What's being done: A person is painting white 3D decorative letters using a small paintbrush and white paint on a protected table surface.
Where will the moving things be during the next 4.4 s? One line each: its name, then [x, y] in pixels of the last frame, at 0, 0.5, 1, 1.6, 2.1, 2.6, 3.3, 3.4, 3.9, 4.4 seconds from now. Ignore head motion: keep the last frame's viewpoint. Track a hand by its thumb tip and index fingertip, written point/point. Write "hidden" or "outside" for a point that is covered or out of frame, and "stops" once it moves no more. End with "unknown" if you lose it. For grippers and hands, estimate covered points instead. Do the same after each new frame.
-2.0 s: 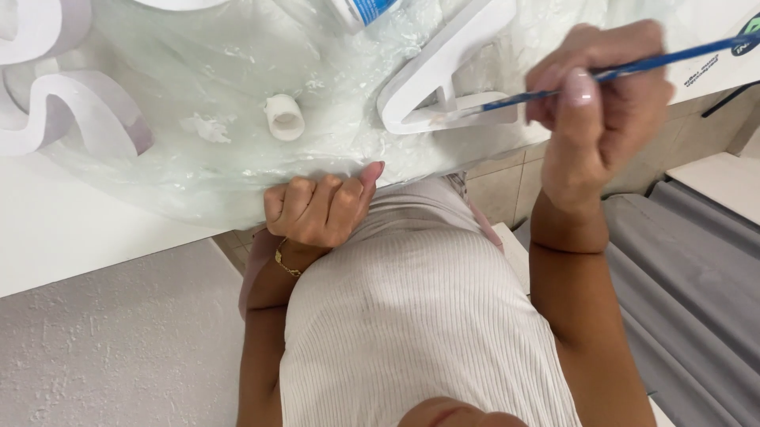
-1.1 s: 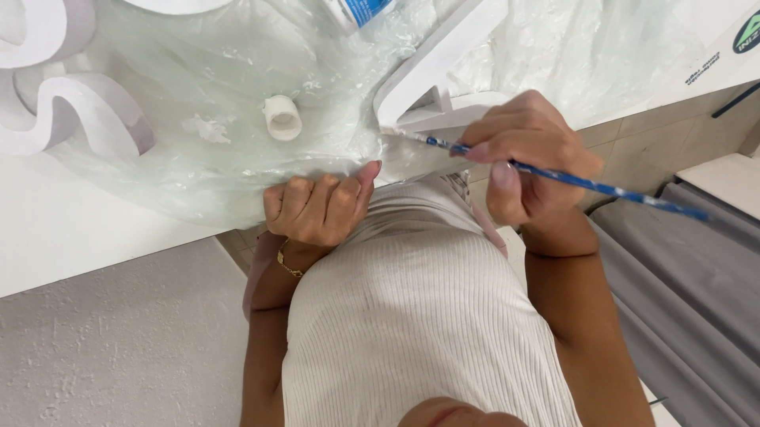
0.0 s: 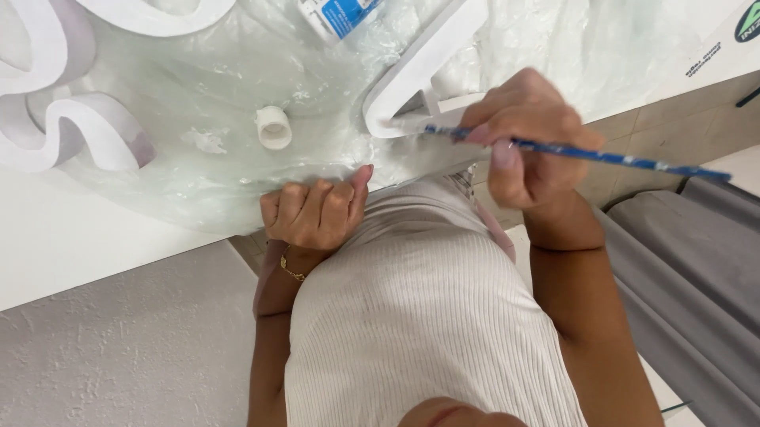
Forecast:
blue paintbrush: [560, 151] [647, 32] [676, 97] [705, 164] [707, 186] [563, 154] [584, 155] [592, 156] [654, 115] [642, 107]
white 3D letter A: [425, 81] [425, 81] [425, 81] [425, 81] [425, 81] [425, 81] [438, 89] [441, 87] [514, 68] [509, 72]
left hand: [369, 163]/[340, 196] [366, 164]/[340, 197] [368, 169]/[336, 200] [407, 158]/[387, 132] [366, 143]/[436, 103] [394, 158]/[367, 206] [400, 165]/[374, 226] [398, 163]/[388, 217] [467, 163]/[485, 208] [484, 143]/[479, 178]
right hand: [512, 129]/[493, 127] [631, 26]/[576, 47] unknown

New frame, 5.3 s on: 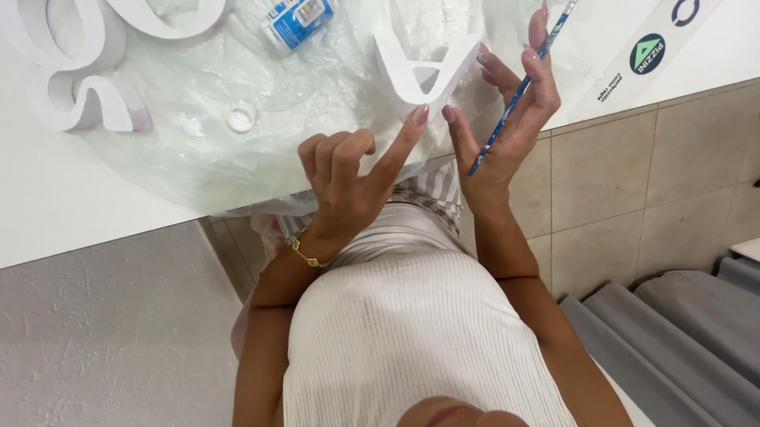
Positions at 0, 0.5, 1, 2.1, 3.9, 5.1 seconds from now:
blue paintbrush: [526, 83] [532, 86] [541, 91] [569, 67] hidden [589, 54]
white 3D letter A: [425, 66] [421, 71] [428, 53] [429, 26] [426, 46] [425, 40]
left hand: [397, 121]/[417, 118] [398, 123]/[404, 135] [379, 80]/[402, 66] [408, 52]/[445, 29] [400, 75]/[419, 58] [400, 72]/[418, 53]
right hand: [447, 100]/[522, 58] [464, 100]/[524, 67] [483, 104]/[533, 74] [587, 56]/[564, 60] unknown

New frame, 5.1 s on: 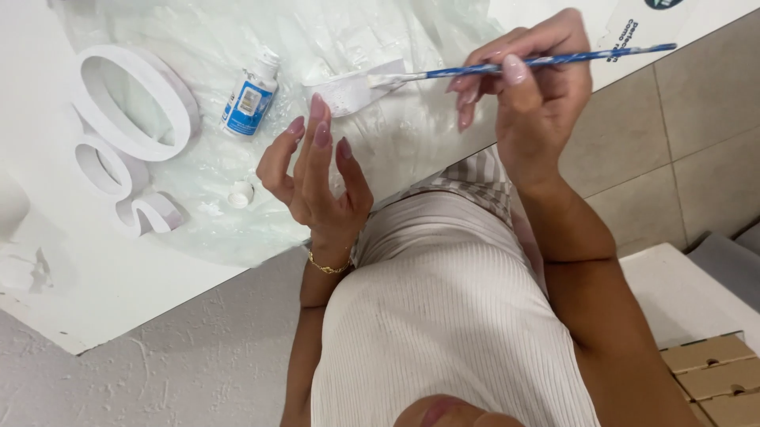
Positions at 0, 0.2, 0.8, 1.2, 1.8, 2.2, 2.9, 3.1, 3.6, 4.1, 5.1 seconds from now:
blue paintbrush: [522, 64] [505, 70] [511, 66] [539, 76] [498, 213] [354, 232] [332, 247] [337, 256] [344, 253] [416, 203] [474, 75]
white 3D letter A: [356, 90] [356, 91] [356, 92] [355, 98] [342, 99] [342, 99] [342, 99] [342, 99] [342, 99] [342, 99] [350, 92]
small white bottle cap: [240, 195] [240, 195] [240, 195] [240, 195] [240, 195] [250, 201] [262, 216] [266, 218] [268, 214] [269, 199] hidden
left hand: [333, 139]/[326, 134] [335, 142]/[329, 134] [329, 140]/[328, 134] [329, 139]/[324, 132] [264, 214]/[201, 219] [257, 196]/[234, 193] [257, 213]/[246, 214] [263, 204]/[248, 222] [273, 199]/[250, 212] [281, 194]/[254, 189] [341, 159]/[305, 109]
right hand: [507, 54]/[506, 57] [495, 57]/[493, 61] [496, 62]/[486, 59] [517, 64]/[512, 66] [493, 207]/[486, 203] [343, 230]/[334, 228] [312, 242]/[304, 239] [320, 247]/[309, 247] [329, 247]/[313, 245] [407, 211]/[399, 202] [431, 84]/[413, 85]

